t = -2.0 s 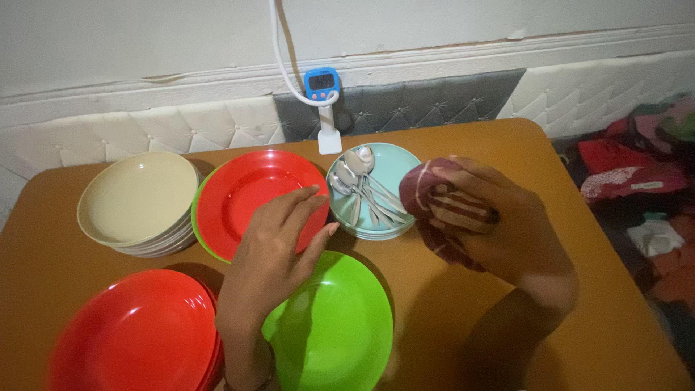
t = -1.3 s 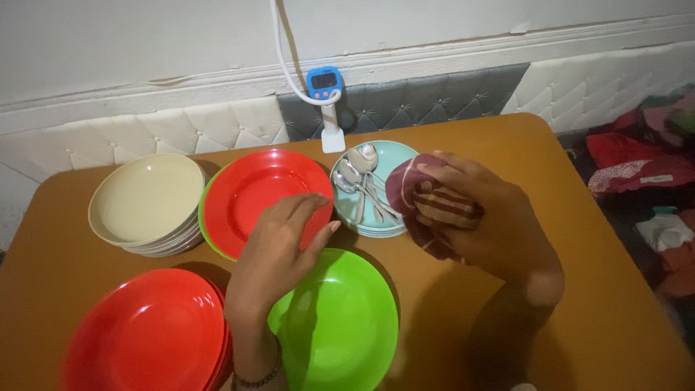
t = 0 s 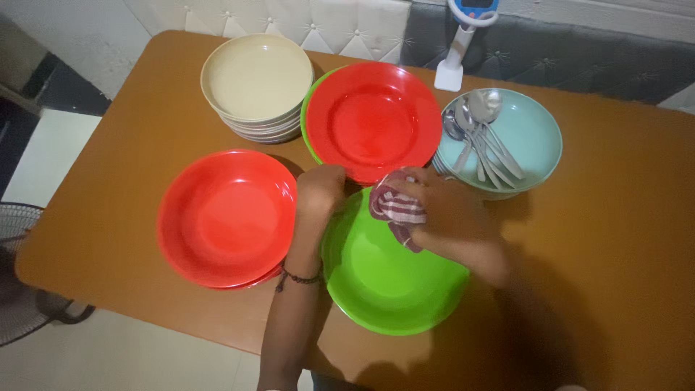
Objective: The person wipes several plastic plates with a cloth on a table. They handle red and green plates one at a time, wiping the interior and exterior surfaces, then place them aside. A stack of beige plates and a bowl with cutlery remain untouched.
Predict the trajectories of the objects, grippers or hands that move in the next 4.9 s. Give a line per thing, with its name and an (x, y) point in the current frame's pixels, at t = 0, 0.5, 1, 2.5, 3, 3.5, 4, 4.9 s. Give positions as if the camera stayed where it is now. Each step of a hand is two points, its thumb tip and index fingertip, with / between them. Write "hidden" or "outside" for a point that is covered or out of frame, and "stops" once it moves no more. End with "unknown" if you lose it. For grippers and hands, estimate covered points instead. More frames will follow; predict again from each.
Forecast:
red plastic plate: (375, 122) (367, 122) (365, 118) (407, 101) (531, 193) (592, 218) (607, 221) (630, 231)
maroon and white striped cloth: (399, 205) (407, 200) (425, 188) (493, 140) (508, 162) (538, 186) (573, 190) (580, 208)
left hand: (338, 191)/(336, 185) (332, 200)/(326, 195) (347, 197)/(341, 192) (322, 115)/(326, 102) (437, 150)/(429, 130) (490, 147)/(504, 136) (483, 145)/(503, 141) (500, 157)/(523, 153)
right hand: (405, 229)/(388, 185) (407, 215)/(396, 184) (419, 204)/(415, 165) (469, 154)/(507, 97) (491, 190)/(505, 158) (541, 201)/(539, 146) (557, 216)/(595, 146) (561, 216)/(591, 155)

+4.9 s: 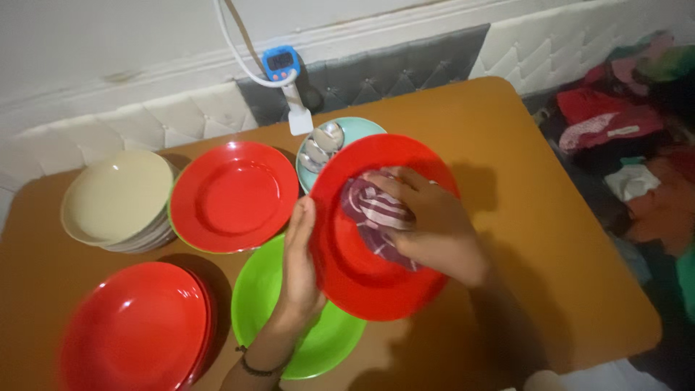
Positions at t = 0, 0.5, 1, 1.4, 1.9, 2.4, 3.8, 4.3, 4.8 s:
red plastic plate: (384, 227) (383, 222) (384, 229) (420, 218) (381, 214) (385, 208) (381, 210) (383, 227) (373, 216)
maroon and white striped cloth: (379, 214) (376, 220) (393, 209) (405, 197) (367, 216) (388, 195) (358, 223) (353, 233) (341, 233)
left hand: (304, 203)/(327, 190) (304, 202)/(324, 186) (296, 207)/(320, 186) (331, 207)/(350, 183) (287, 202)/(310, 180) (292, 200)/(313, 177) (285, 192)/(314, 168) (303, 188)/(323, 185) (288, 191)/(306, 184)
right hand: (371, 225)/(365, 175) (370, 237)/(358, 186) (384, 213)/(388, 161) (405, 198)/(408, 161) (373, 232)/(363, 186) (382, 205)/(377, 156) (356, 238)/(346, 188) (351, 242)/(338, 194) (351, 254)/(326, 201)

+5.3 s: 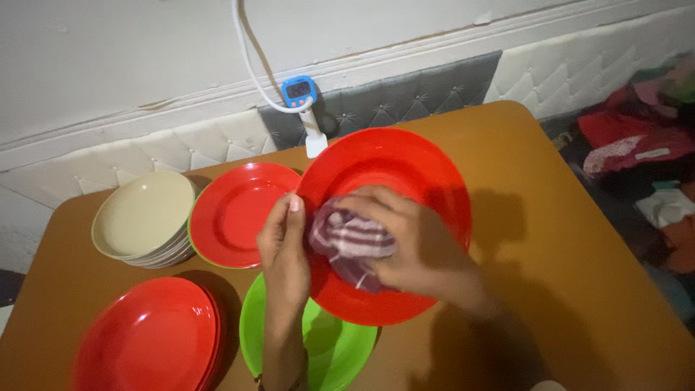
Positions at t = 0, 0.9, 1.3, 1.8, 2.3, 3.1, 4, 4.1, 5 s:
red plastic plate: (382, 226) (392, 227) (412, 228) (401, 227) (390, 226) (382, 257) (377, 274) (376, 275) (378, 262)
maroon and white striped cloth: (352, 240) (399, 214) (383, 215) (391, 205) (362, 213) (375, 222) (349, 270) (358, 253) (359, 258)
left hand: (295, 200)/(314, 201) (303, 205)/(323, 197) (325, 201)/(346, 194) (320, 201)/(341, 196) (312, 201)/(330, 193) (310, 206)/(327, 182) (321, 207)/(345, 198) (321, 209)/(344, 200) (327, 207)/(339, 193)
right hand: (357, 263)/(338, 207) (395, 222)/(393, 173) (390, 226)/(377, 177) (397, 208)/(387, 165) (373, 225)/(358, 178) (380, 242)/(364, 203) (361, 280)/(326, 237) (363, 262)/(345, 228) (364, 272)/(335, 233)

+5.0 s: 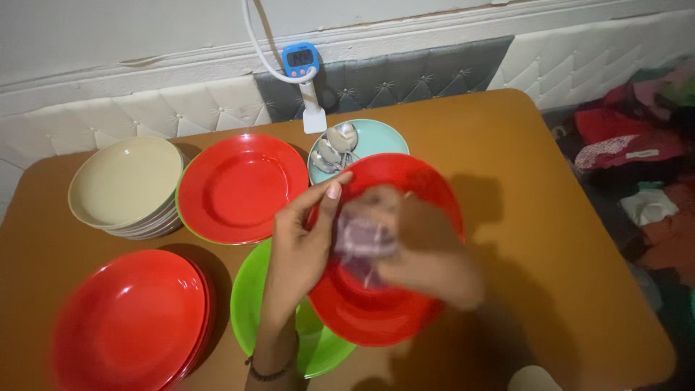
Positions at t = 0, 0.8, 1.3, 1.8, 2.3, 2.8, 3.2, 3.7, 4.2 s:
red plastic plate: (386, 250) (395, 245) (381, 242) (376, 249) (380, 252) (384, 254) (379, 256) (374, 239) (369, 232)
maroon and white striped cloth: (366, 244) (371, 233) (362, 244) (366, 234) (365, 259) (370, 248) (363, 257) (361, 264) (371, 254)
left hand: (336, 190)/(348, 176) (334, 189)/(350, 175) (312, 189)/(339, 176) (316, 189)/(349, 181) (338, 195)/(356, 186) (337, 194)/(355, 184) (332, 192)/(352, 182) (333, 183)/(344, 172) (302, 181)/(313, 163)
right hand: (371, 259)/(343, 218) (377, 247)/(356, 197) (372, 248)/(344, 209) (375, 241)/(350, 200) (357, 262)/(338, 230) (360, 245)/(345, 217) (364, 268)/(341, 224) (380, 269)/(351, 235) (374, 276)/(362, 231)

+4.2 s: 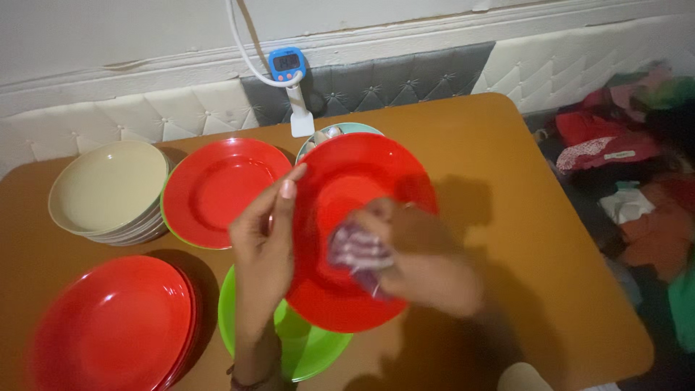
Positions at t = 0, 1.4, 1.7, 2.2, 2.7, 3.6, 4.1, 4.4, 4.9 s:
red plastic plate: (358, 232) (365, 256) (363, 256) (360, 238) (365, 245) (373, 230) (369, 226) (374, 234) (356, 242)
maroon and white striped cloth: (361, 254) (353, 254) (370, 207) (356, 248) (359, 228) (365, 215) (358, 227) (390, 200) (388, 202)
left hand: (289, 182)/(301, 164) (309, 193)/(305, 165) (300, 201)/(309, 172) (297, 189)/(314, 171) (305, 200)/(319, 181) (307, 192)/(325, 177) (311, 193)/(323, 173) (330, 200)/(338, 184) (290, 195)/(311, 176)
right hand: (364, 276)/(351, 231) (350, 261)/(334, 216) (380, 204)/(365, 175) (354, 268)/(345, 222) (347, 242)/(349, 193) (368, 211)/(359, 176) (352, 241)/(343, 191) (384, 216)/(383, 168) (390, 212)/(383, 173)

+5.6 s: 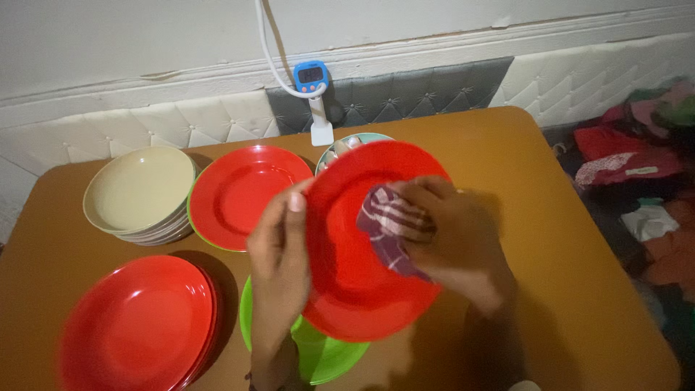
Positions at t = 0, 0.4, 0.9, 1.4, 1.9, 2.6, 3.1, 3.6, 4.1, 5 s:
red plastic plate: (375, 241) (390, 257) (387, 245) (375, 233) (388, 252) (395, 257) (395, 257) (381, 237) (380, 256) (374, 216)
maroon and white striped cloth: (395, 226) (377, 265) (366, 267) (400, 237) (404, 216) (394, 229) (379, 275) (383, 275) (397, 230) (366, 269)
left hand: (294, 199)/(315, 183) (336, 206)/(352, 196) (320, 199)/(342, 186) (292, 194)/(315, 178) (333, 204)/(330, 175) (337, 224)/(355, 195) (341, 214)/(355, 194) (310, 204)/(323, 185) (324, 214)/(336, 193) (301, 203)/(312, 182)
right hand: (404, 232)/(395, 193) (367, 268)/(358, 236) (365, 277)/(348, 232) (397, 246)/(387, 209) (412, 223)/(408, 183) (398, 245)/(379, 212) (374, 289)/(358, 241) (388, 296)/(360, 257) (410, 240)/(390, 198) (381, 295)/(352, 238)

